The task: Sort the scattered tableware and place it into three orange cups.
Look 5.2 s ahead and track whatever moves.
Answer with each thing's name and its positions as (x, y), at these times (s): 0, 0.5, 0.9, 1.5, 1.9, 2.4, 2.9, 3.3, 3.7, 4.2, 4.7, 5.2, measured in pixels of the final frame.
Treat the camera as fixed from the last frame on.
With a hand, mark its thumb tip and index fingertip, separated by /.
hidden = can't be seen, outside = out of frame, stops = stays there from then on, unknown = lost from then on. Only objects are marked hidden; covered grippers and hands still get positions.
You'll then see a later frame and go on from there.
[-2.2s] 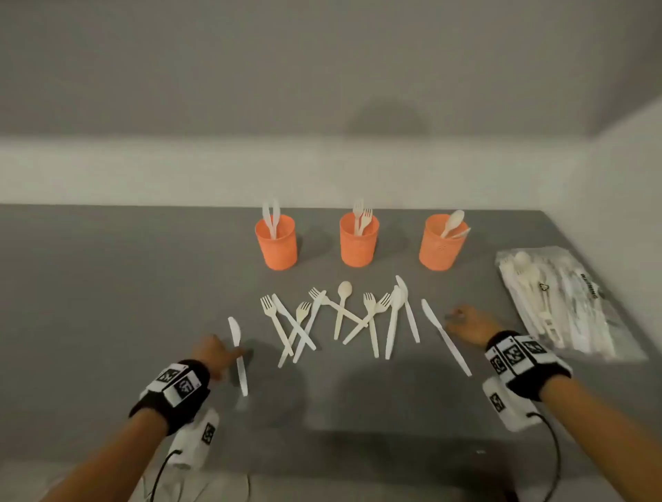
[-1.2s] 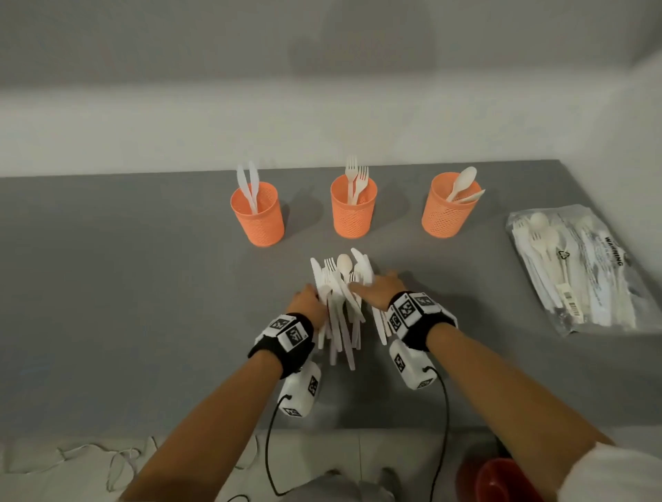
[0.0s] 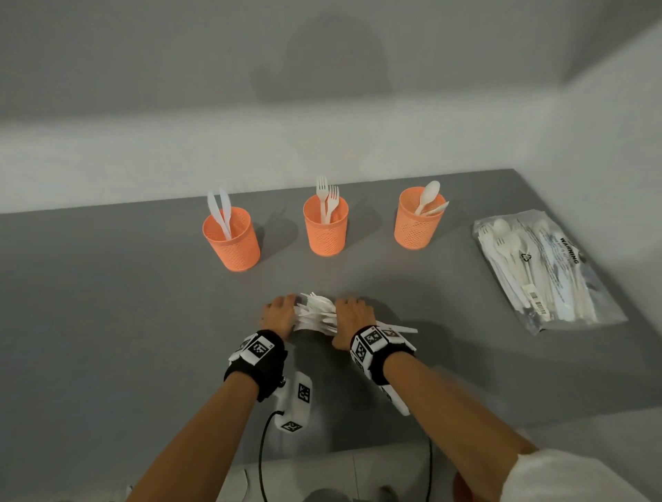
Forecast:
bunch of white plastic cutlery: (323, 316) (324, 304) (350, 247) (356, 256) (360, 241) (368, 243) (378, 233) (364, 246) (368, 246) (350, 248) (355, 238) (350, 242)
bunch of white plastic knives: hidden hidden hidden hidden hidden hidden hidden hidden (293, 210) (313, 205) (314, 221) (306, 215)
left hand: (298, 293)/(300, 303) (296, 281)/(311, 292) (312, 310)/(334, 325) (335, 283)/(356, 286) (352, 257)/(373, 278) (389, 270)/(387, 278) (353, 251)/(357, 259) (338, 223)/(343, 232) (290, 200)/(298, 205) (334, 205)/(331, 207) (326, 215)/(333, 225) (330, 215)/(328, 218)
right hand: (339, 337)/(342, 309) (342, 321)/(344, 302) (334, 258)/(333, 246) (332, 272)/(342, 254) (330, 263)/(334, 250) (352, 255)/(347, 261) (363, 252)/(362, 250) (346, 264)/(341, 259) (348, 263)/(344, 258) (328, 272)/(335, 271) (334, 235)/(334, 251) (338, 238)/(326, 253)

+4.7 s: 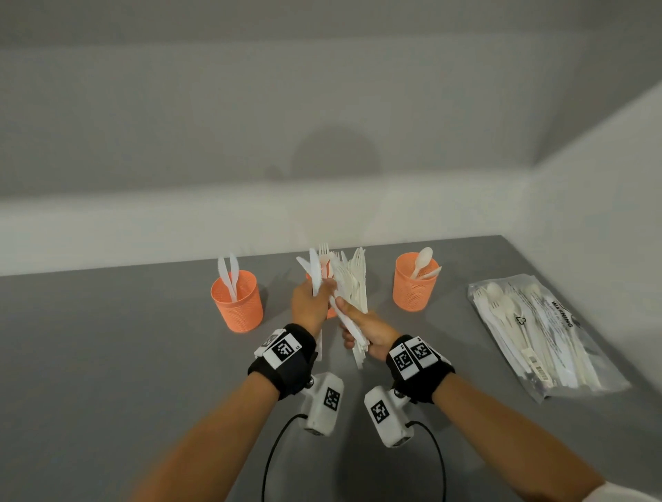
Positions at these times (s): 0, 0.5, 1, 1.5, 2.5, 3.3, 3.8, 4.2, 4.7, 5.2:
bunch of white plastic cutlery: (354, 300) (349, 304) (350, 300) (355, 301) (349, 298) (345, 306) (340, 309) (340, 313) (348, 296) (341, 311)
bunch of white plastic knives: (316, 285) (309, 279) (304, 280) (288, 277) (303, 279) (300, 261) (295, 269) (251, 239) (316, 293) (316, 285)
left hand: (326, 279)/(333, 288) (331, 279)/(329, 281) (317, 274)/(321, 284) (301, 263)/(304, 271) (318, 275)/(323, 285) (317, 259)/(317, 268) (314, 267)/(312, 280) (258, 227)/(260, 231) (345, 279)/(336, 296) (347, 293)/(340, 302)
right hand: (334, 298)/(334, 313) (338, 300)/(326, 315) (332, 300)/(330, 313) (335, 303)/(341, 313) (330, 301)/(324, 306) (324, 320)/(326, 324) (321, 320)/(322, 323) (331, 328)/(331, 331) (350, 317)/(353, 305) (324, 337)/(324, 325)

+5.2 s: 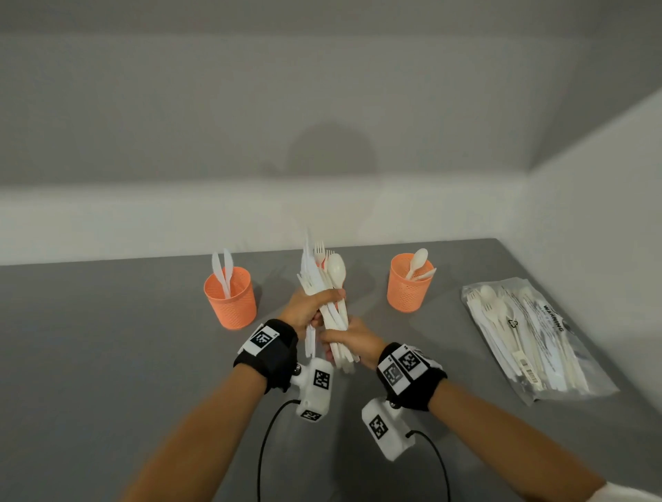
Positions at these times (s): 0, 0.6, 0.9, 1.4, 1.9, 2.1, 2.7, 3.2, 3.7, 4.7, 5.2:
bunch of white plastic cutlery: (335, 311) (352, 308) (354, 308) (351, 307) (347, 307) (350, 299) (356, 296) (352, 297) (362, 302) (370, 311) (351, 317)
bunch of white plastic knives: (310, 285) (291, 295) (310, 292) (306, 289) (245, 259) (206, 219) (224, 262) (231, 274) stops
bunch of white plastic forks: hidden hidden hidden hidden hidden hidden hidden hidden (342, 300) (305, 290) (322, 297)
left hand: (342, 293)/(334, 302) (300, 282)/(313, 296) (335, 290)/(330, 297) (323, 286)/(328, 292) (258, 242)/(259, 268) (221, 203)/(223, 229) (240, 247)/(228, 249) (310, 274)/(316, 282) (337, 292)/(341, 291) (312, 272)/(314, 277) (356, 287)/(347, 289)
right hand: (317, 336)/(317, 325) (338, 318)/(340, 320) (338, 308)/(337, 312) (337, 294)/(333, 316) (333, 296)/(333, 311) (335, 295)/(341, 304) (341, 291)/(339, 302) (343, 281)/(329, 297) (351, 299)/(338, 311) (358, 301)/(345, 313) (328, 314)/(328, 330)

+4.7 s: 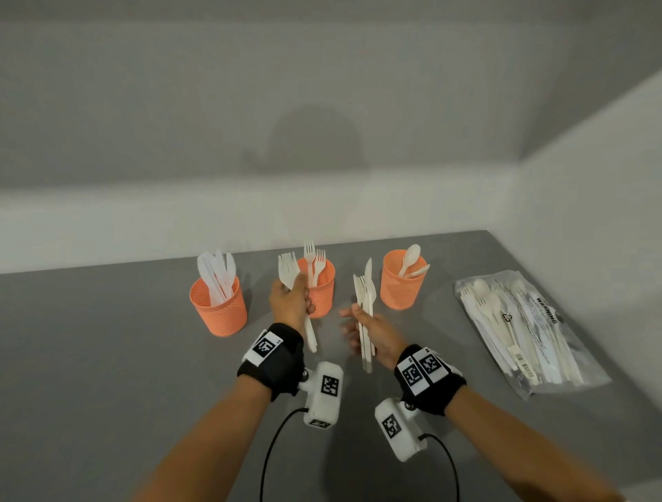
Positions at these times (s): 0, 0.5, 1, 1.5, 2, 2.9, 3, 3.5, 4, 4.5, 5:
bunch of white plastic cutlery: (365, 313) (346, 321) (361, 314) (359, 314) (363, 306) (396, 313) (405, 313) (425, 238) (415, 249) (410, 254) (405, 259)
bunch of white plastic forks: (297, 293) (314, 301) (313, 315) (326, 313) (319, 304) (358, 290) (358, 291) (291, 221) (297, 251) (306, 258) (315, 266)
left hand: (303, 274)/(306, 279) (349, 289)/(340, 291) (317, 292)/(328, 305) (350, 296)/(348, 313) (330, 287)/(341, 298) (386, 278)/(376, 295) (390, 279)/(382, 298) (305, 202)/(307, 222) (318, 241)/(302, 240) (329, 247)/(311, 239) (318, 235)/(323, 229)
right hand: (352, 302)/(338, 315) (322, 318)/(322, 336) (354, 299)/(350, 315) (352, 296)/(337, 314) (357, 293)/(346, 297) (395, 279)/(376, 304) (407, 265)/(385, 299) (424, 208)/(428, 223) (405, 239)/(404, 241) (387, 242)/(401, 227) (410, 258)/(417, 245)

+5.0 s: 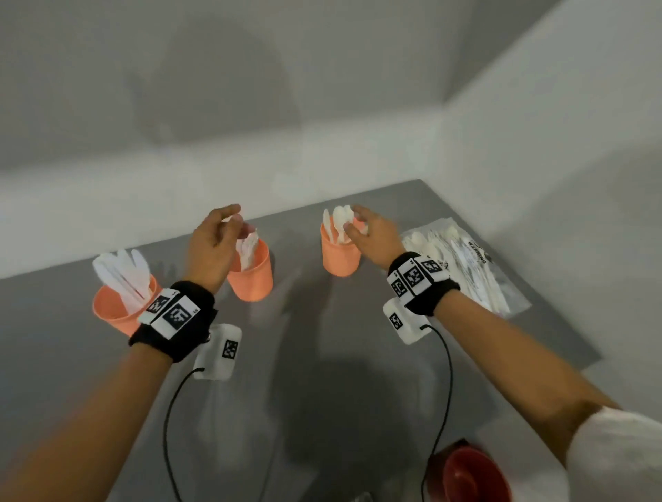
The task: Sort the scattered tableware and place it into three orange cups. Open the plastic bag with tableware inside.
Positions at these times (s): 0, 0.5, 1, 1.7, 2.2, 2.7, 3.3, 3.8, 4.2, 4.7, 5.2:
clear plastic zip bag of cutlery: (463, 269) hidden hidden hidden hidden hidden hidden hidden (358, 304) (356, 299) (355, 311)

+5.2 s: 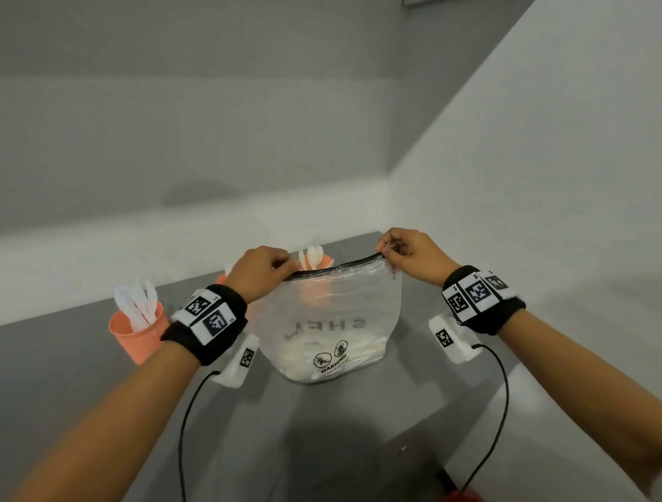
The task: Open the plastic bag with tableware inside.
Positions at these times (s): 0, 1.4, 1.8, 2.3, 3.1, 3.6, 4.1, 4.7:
clear plastic zip bag of cutlery: (326, 322) (331, 332) (330, 325) (330, 334) (339, 351) (328, 340) (334, 347) (328, 351)
left hand: (298, 259)/(290, 276) (320, 293)/(306, 275) (310, 289)/(287, 292) (287, 294)/(281, 289) (307, 327)/(310, 328) (274, 306)/(286, 312) (325, 355)/(312, 368) (281, 325)/(291, 338)
right hand: (385, 251)/(378, 252) (373, 273)/(368, 274) (373, 283)/(369, 271) (377, 309)/(373, 313) (386, 315)/(383, 326) (350, 318)/(359, 326) (375, 307)/(377, 307) (355, 315)/(362, 329)

